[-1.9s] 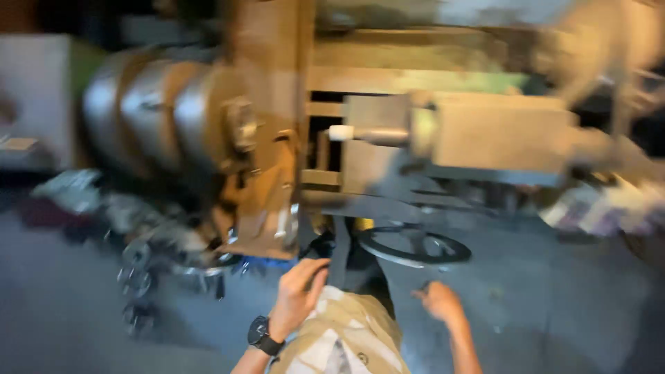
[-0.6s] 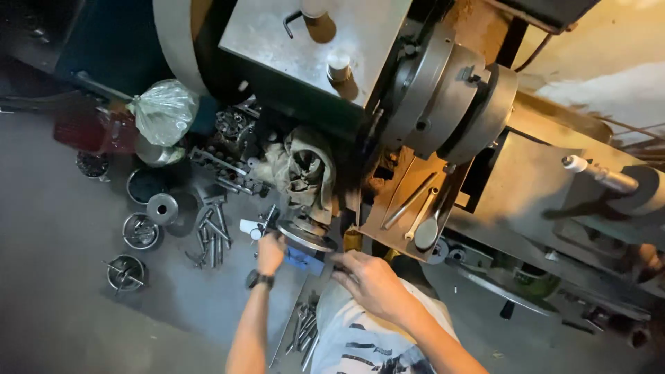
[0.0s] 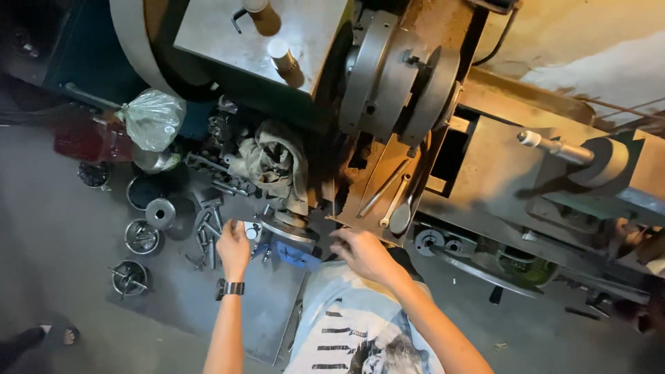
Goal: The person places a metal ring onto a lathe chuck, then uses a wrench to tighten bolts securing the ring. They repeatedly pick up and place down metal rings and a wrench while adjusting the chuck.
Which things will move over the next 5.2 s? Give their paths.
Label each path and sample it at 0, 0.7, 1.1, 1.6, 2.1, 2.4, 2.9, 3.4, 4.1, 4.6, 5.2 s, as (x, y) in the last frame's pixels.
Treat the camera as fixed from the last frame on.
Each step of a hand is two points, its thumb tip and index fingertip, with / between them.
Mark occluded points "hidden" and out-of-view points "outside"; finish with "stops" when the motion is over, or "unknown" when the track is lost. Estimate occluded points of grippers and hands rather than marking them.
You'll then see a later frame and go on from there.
metal rod: (383, 188) (383, 188) (383, 188) (383, 188) (383, 188) (383, 188) (383, 188) (383, 188) (383, 188) (390, 190) (427, 210)
round steel lathe chuck: (400, 85) (400, 85) (400, 85) (400, 85) (400, 85) (400, 85) (400, 85) (400, 85) (377, 76) (378, 72) (404, 80)
large handwheel with black handle: (485, 272) (485, 272) (485, 272) (416, 260) (447, 261) (432, 262) (439, 264) (449, 261) (465, 256) (530, 280) (530, 280)
small steel handwheel: (288, 230) (283, 232) (280, 216) (311, 232) stops
left hand: (245, 224)/(236, 219) (268, 224)/(253, 224) (284, 219)/(259, 215) (478, 273)/(479, 257) (460, 252)/(456, 241) (450, 255)/(448, 236) (448, 255)/(445, 233) (458, 253)/(458, 236) (372, 12)/outside outside (367, 129)/(352, 109)
right hand: (332, 249)/(332, 239) (335, 247)/(335, 234) (375, 235)/(383, 235) (451, 276)/(445, 277) (405, 261)/(398, 260) (457, 278)/(457, 277) (381, 267)/(378, 267) unknown

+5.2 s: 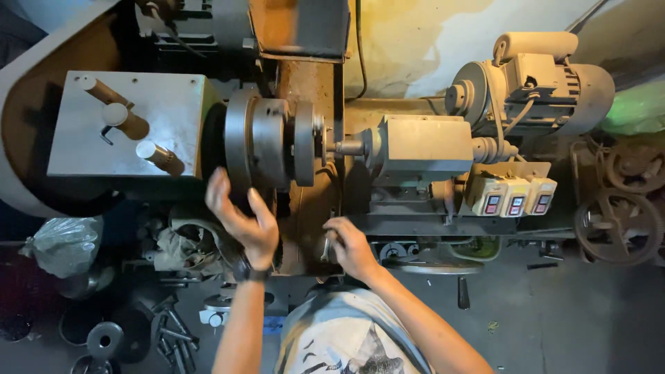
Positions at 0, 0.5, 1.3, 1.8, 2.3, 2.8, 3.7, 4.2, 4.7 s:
metal rod: (329, 237) (315, 253) (310, 250) (356, 215) (347, 222) (339, 238) (284, 265) (313, 255) (337, 241)
round steel lathe chuck: (272, 141) (271, 142) (294, 131) (261, 154) (261, 150) (263, 145) (290, 145) (266, 153) (267, 143)
small steel handwheel: (229, 301) (229, 301) (229, 301) (229, 301) (229, 301) (229, 301) (252, 307) (237, 314) (237, 314)
left hand: (253, 186)/(232, 175) (252, 181)/(224, 167) (170, 285)/(172, 284) (248, 98)/(232, 103) (249, 202)/(224, 192) (249, 112)/(226, 103) (192, 296)/(194, 298) (243, 111)/(225, 99) (246, 156)/(221, 139)
right hand: (329, 239)/(324, 229) (308, 260)/(307, 255) (303, 263)/(301, 259) (346, 219)/(346, 227) (338, 224)/(337, 231) (330, 242)/(331, 246) (282, 277)/(287, 273) (307, 267)/(310, 266) (329, 246)/(329, 248)

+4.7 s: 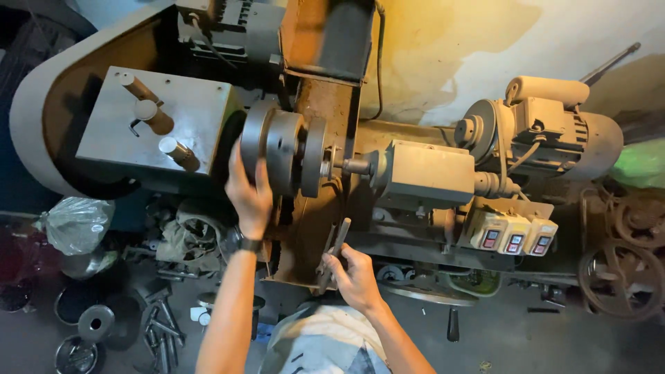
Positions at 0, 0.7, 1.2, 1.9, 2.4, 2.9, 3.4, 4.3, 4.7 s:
metal rod: (335, 253) (335, 267) (296, 261) (294, 263) (321, 261) (314, 263) (325, 260) (293, 273) (304, 259)
round steel lathe chuck: (283, 152) (285, 150) (292, 151) (292, 151) (281, 153) (283, 155) (282, 149) (307, 158) (280, 156)
small steel handwheel: (229, 301) (229, 306) (229, 308) (237, 285) (237, 285) (237, 285) (237, 285) (237, 303) (235, 290)
left hand: (261, 161)/(241, 142) (271, 131)/(251, 115) (199, 295)/(185, 296) (194, 232)/(191, 219) (272, 108)/(253, 108) (263, 195)/(239, 181) (265, 160)/(247, 142) (186, 283)/(187, 285) (248, 159)/(238, 144)
right hand: (327, 258)/(326, 259) (326, 271)/(328, 274) (289, 273)/(294, 275) (287, 270)/(290, 270) (312, 269)/(312, 269) (306, 270)/(307, 271) (317, 267)/(317, 269) (286, 282)/(289, 281) (299, 268)/(298, 268)

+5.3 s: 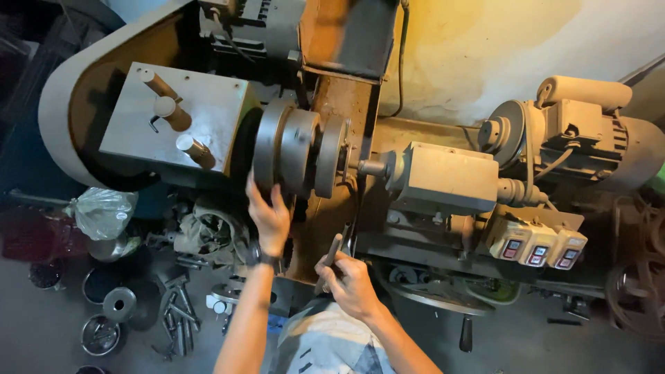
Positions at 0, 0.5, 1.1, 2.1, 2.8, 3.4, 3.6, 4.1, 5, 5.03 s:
metal rod: (328, 263) (337, 255) (318, 250) (338, 255) (340, 241) (310, 256) (305, 258) (285, 267) (349, 254) (349, 253)
round steel lathe chuck: (299, 151) (298, 143) (315, 138) (294, 157) (298, 163) (305, 159) (305, 159) (305, 159) (282, 157) (281, 158)
small steel handwheel: (241, 294) (241, 294) (234, 287) hidden (203, 302) (203, 302) (227, 296) (238, 291) hidden hidden
left hand: (276, 185)/(256, 168) (292, 96)/(271, 81) (207, 278)/(190, 280) (285, 107)/(266, 111) (282, 164)/(254, 146) (178, 300)/(167, 298) (207, 291)/(192, 298) (216, 283)/(204, 284) (270, 115)/(250, 115) (267, 122)/(249, 117)
right hand: (322, 268)/(321, 269) (330, 262)/(328, 262) (310, 261)/(311, 261) (330, 269)/(328, 269) (334, 246)/(332, 243) (303, 262)/(304, 264) (298, 267)/(298, 269) (278, 272)/(283, 271) (341, 255)/(340, 259) (341, 255)/(340, 258)

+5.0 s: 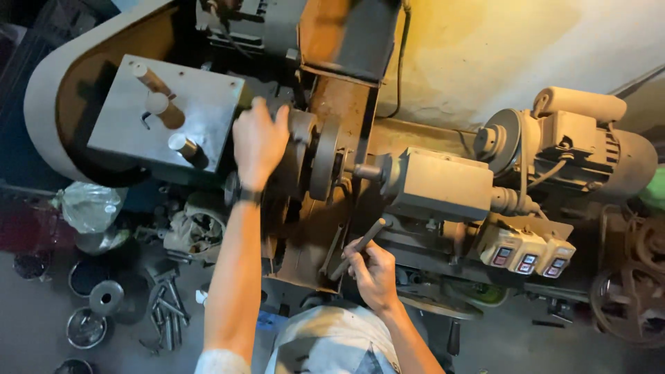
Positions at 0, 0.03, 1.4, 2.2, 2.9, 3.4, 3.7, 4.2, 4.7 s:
metal rod: (357, 249) (358, 248) (319, 264) (343, 259) (357, 255) (344, 262) (321, 275) (298, 282) (318, 273)
round steel lathe chuck: (295, 152) (295, 152) (299, 156) (299, 156) (307, 161) (302, 159) (295, 160) stops
small steel handwheel: hidden hidden (240, 298) (263, 304) (263, 304) (263, 304) (263, 304) (244, 299) (252, 301)
left hand: (285, 110)/(264, 109) (282, 116)/(263, 112) (203, 283)/(188, 288) (262, 219)/(261, 200) (280, 193)/(259, 172) (292, 120)/(268, 106) (260, 230)/(245, 214) (216, 290)/(207, 296) (213, 270)/(206, 272)
right hand: (350, 251)/(349, 254) (350, 251)/(348, 254) (309, 272)/(312, 271) (331, 270)/(334, 270) (348, 260)/(348, 261) (336, 267)/(337, 269) (315, 284)/(317, 283) (291, 292)/(293, 289) (312, 282)/(313, 283)

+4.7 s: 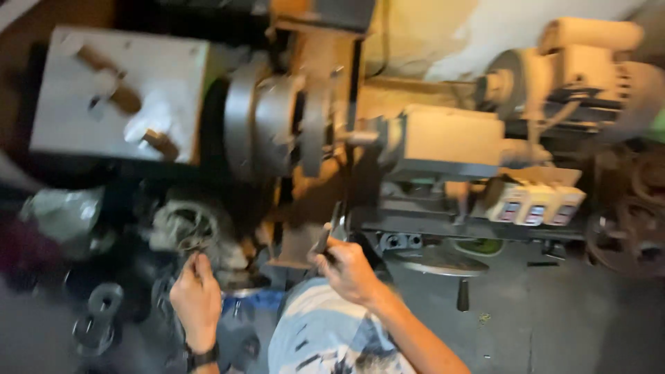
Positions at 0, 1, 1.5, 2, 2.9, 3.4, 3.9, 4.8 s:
metal rod: (321, 247) (352, 232) (350, 239) (447, 149) (370, 46) (436, 87) (440, 89) (466, 173)
round steel lathe chuck: (279, 125) (296, 132) (294, 128) (290, 134) (293, 121) (288, 120) (284, 124) (276, 122)
left hand: (208, 255)/(201, 257) (272, 196)/(247, 182) (270, 137)/(244, 115) (279, 90)/(257, 63) (284, 58)/(259, 69) (269, 169)/(243, 153) (274, 83)/(243, 66) (243, 189)/(224, 172)
right hand: (315, 257)/(317, 258) (342, 236)/(344, 238) (342, 242)/(343, 245) (438, 147)/(421, 150) (367, 33)/(369, 50) (425, 83)/(420, 87) (432, 82)/(424, 88) (482, 163)/(466, 161)

